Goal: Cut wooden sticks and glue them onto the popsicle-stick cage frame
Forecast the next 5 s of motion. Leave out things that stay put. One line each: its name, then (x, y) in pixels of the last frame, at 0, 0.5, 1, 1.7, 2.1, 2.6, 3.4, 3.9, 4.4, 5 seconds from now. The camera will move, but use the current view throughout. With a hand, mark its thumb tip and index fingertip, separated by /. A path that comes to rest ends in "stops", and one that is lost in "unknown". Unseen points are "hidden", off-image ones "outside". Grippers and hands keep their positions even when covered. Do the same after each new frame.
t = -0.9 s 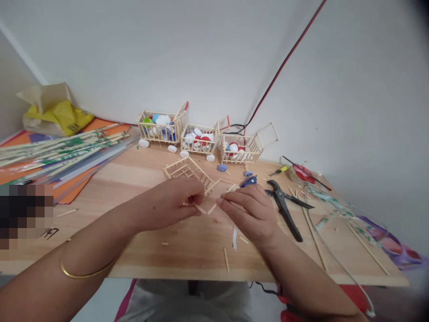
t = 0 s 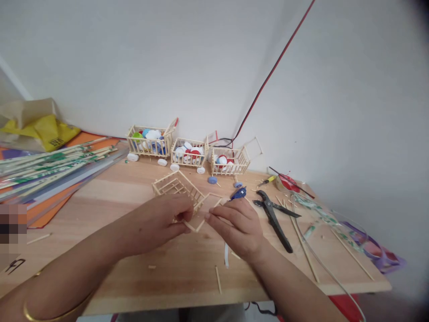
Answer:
right hand: (214, 223)/(205, 219) (213, 223)/(205, 221) (212, 222)/(208, 217) (211, 222)/(209, 215) (213, 224)/(207, 217) (214, 222)/(207, 217) (211, 224)/(206, 218) (211, 222)/(205, 218) (211, 223)/(205, 217) (218, 223)/(224, 209)

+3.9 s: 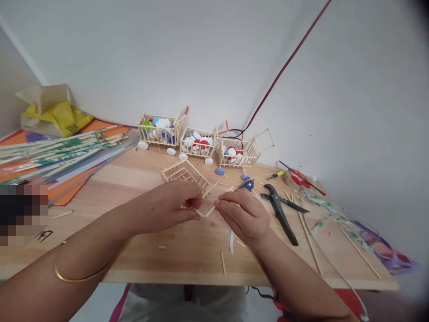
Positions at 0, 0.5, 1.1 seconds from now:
right hand: (219, 210)/(214, 205) (219, 210)/(213, 205) (227, 210)/(233, 197)

